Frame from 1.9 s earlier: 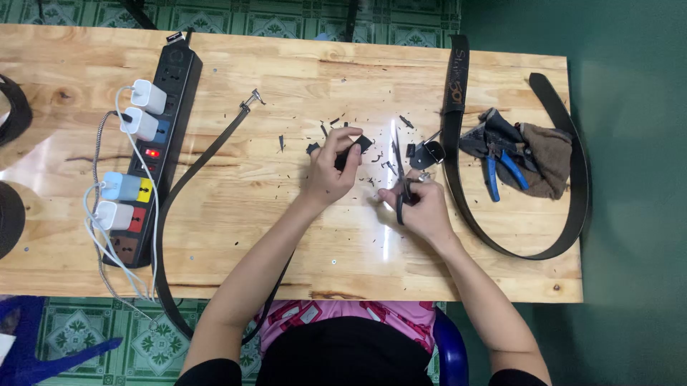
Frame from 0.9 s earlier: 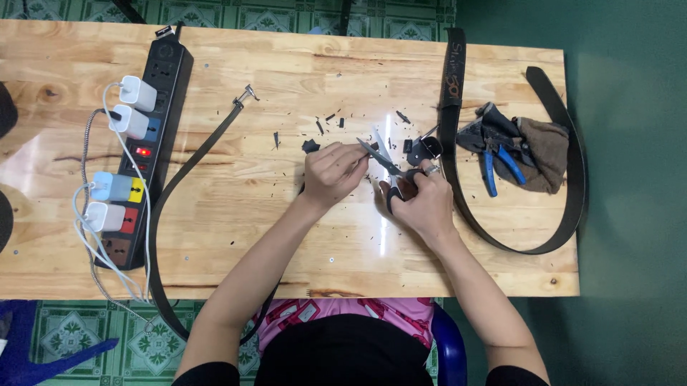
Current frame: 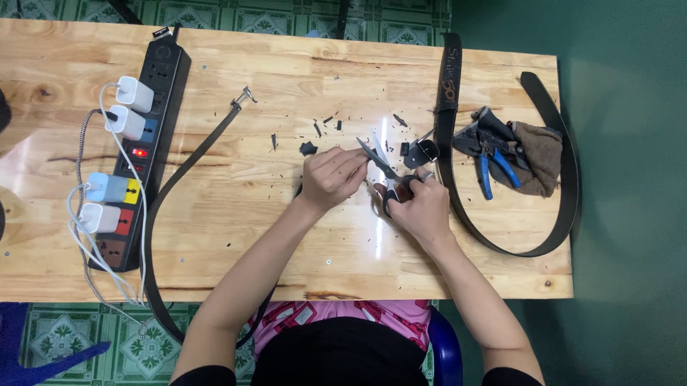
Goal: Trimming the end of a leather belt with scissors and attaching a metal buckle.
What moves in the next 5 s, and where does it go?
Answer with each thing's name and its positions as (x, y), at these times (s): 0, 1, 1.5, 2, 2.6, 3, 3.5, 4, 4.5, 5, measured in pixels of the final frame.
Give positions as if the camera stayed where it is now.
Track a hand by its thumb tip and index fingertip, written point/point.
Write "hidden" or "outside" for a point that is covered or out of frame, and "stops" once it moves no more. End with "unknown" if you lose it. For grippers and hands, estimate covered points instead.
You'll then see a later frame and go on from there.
left hand: (370, 157)/(367, 161) (366, 154)/(363, 161) (365, 161)/(365, 162) (364, 165)/(367, 159) (366, 171)/(370, 165) (365, 173)/(373, 162) (361, 146)/(361, 139) (357, 146)/(360, 125) (359, 145)/(357, 137) (376, 161)/(373, 168)
right hand: (390, 190)/(400, 194) (376, 193)/(402, 189) (375, 192)/(399, 191) (370, 195)/(397, 204) (367, 200)/(398, 205) (368, 200)/(398, 212) (372, 193)/(387, 200) (371, 193)/(393, 205) (371, 194)/(399, 204) (374, 194)/(407, 195)

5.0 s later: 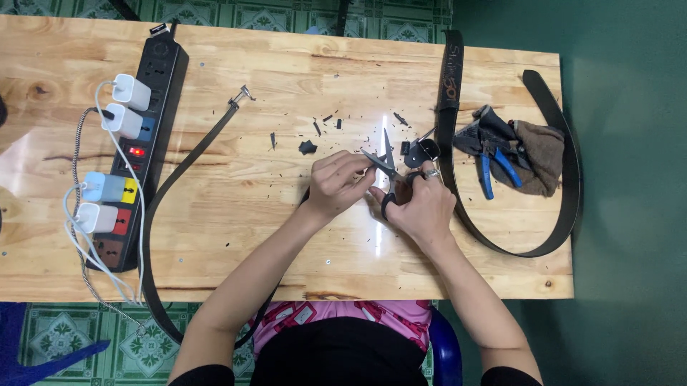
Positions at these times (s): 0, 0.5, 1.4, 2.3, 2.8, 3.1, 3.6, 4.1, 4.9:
left hand: (376, 162)/(373, 169) (373, 162)/(374, 169) (369, 154)/(372, 161) (363, 150)/(364, 129) (377, 164)/(380, 153) (368, 161)/(379, 153) (366, 159)/(367, 173) (365, 160)/(354, 181) (370, 166)/(353, 188)

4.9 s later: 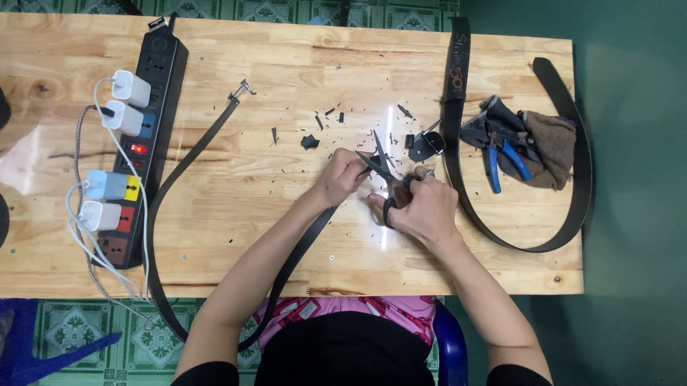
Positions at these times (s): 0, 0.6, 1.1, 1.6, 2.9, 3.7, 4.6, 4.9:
black-handled scissors: (388, 176) (388, 178) (387, 180) (402, 174) (392, 177) (396, 182) (387, 194) (406, 182)
left hand: (373, 160)/(355, 183) (362, 161)/(350, 178) (362, 163)/(352, 183) (355, 149)/(344, 168) (369, 170)/(367, 174) (362, 162)/(366, 179) (365, 171)/(368, 189) (358, 165)/(365, 185)
right hand: (379, 201)/(410, 204) (373, 200)/(404, 207) (370, 202)/(402, 210) (369, 193)/(395, 199) (371, 196)/(400, 205) (370, 205)/(393, 209) (365, 221)/(389, 224) (380, 206)/(392, 212)

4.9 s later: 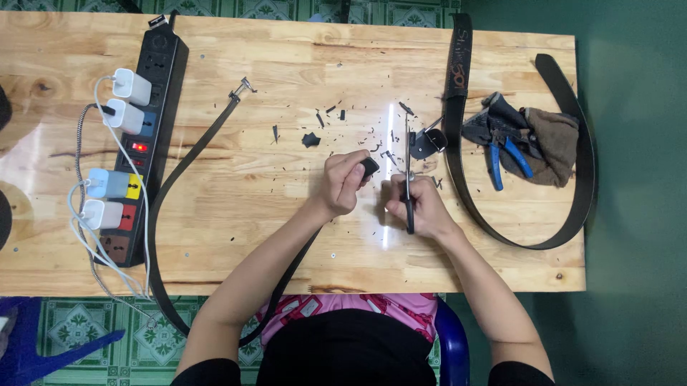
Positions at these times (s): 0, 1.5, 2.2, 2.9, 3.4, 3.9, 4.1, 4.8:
black-handled scissors: (408, 180) (394, 183) (407, 158) (407, 199) (398, 192) (410, 213) stops
narrow black leather belt with silver buckle: (162, 299) (161, 301) (155, 302) (161, 330) (167, 333) (169, 318) (174, 321) (182, 320)
left hand: (360, 163)/(367, 183) (366, 161)/(372, 178) (344, 133)/(354, 117) (350, 158)/(337, 139) (346, 156)/(341, 137) (328, 157)/(338, 139) (331, 155)/(342, 139) (335, 152)/(348, 140)
right hand: (382, 204)/(394, 210) (384, 213)/(392, 237) (385, 186)/(398, 192) (401, 249)/(430, 249) (375, 196)/(379, 192) (351, 205)/(354, 186) (347, 216)/(345, 170) (344, 210)/(339, 188)

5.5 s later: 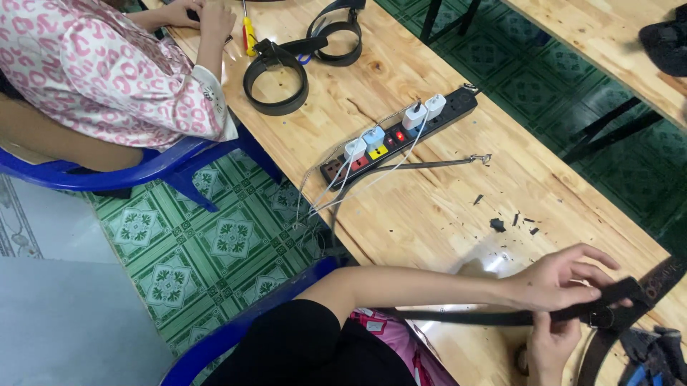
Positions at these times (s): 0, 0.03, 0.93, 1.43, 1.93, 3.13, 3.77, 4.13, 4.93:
narrow black leather belt with silver buckle: (360, 295) (378, 310) (421, 367) outside outside outside (431, 367) (431, 374) (434, 378)
left hand: (592, 291)/(612, 265) (597, 295)/(619, 269) (453, 180)/(452, 148) (481, 170)/(498, 169) (534, 211)/(547, 200) (538, 257)/(551, 252) (543, 216)/(541, 217) (526, 241)/(527, 238) (520, 264)/(527, 267)

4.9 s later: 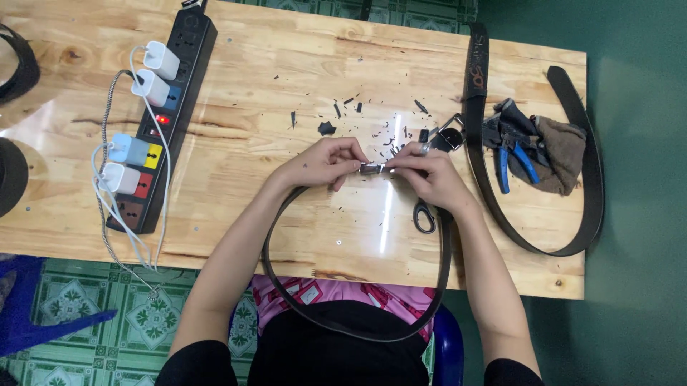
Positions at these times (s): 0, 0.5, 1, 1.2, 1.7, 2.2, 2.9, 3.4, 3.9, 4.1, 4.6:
narrow black leather belt with silver buckle: (354, 333) (357, 337) (355, 333) (350, 322) (356, 313) (362, 293) (355, 301) (358, 306) (356, 295) (353, 291) (268, 176)
left hand: (357, 166)/(364, 164) (361, 166)/(365, 165) (360, 160)/(364, 161) (349, 148)/(354, 148) (367, 167)/(372, 168) (361, 167)/(366, 166) (365, 165)/(367, 166) (365, 188)/(370, 170) (355, 171)/(359, 164) (346, 155)/(352, 146) (277, 23)/(272, 9)
right hand: (396, 167)/(387, 165) (389, 173)/(389, 166) (386, 184)/(395, 165) (409, 180)/(409, 163) (387, 179)/(391, 169) (402, 176)/(400, 171) (385, 178)/(396, 168) (390, 176)/(400, 170) (384, 173)/(393, 168) (387, 172)/(397, 149) (364, 212)/(353, 170)

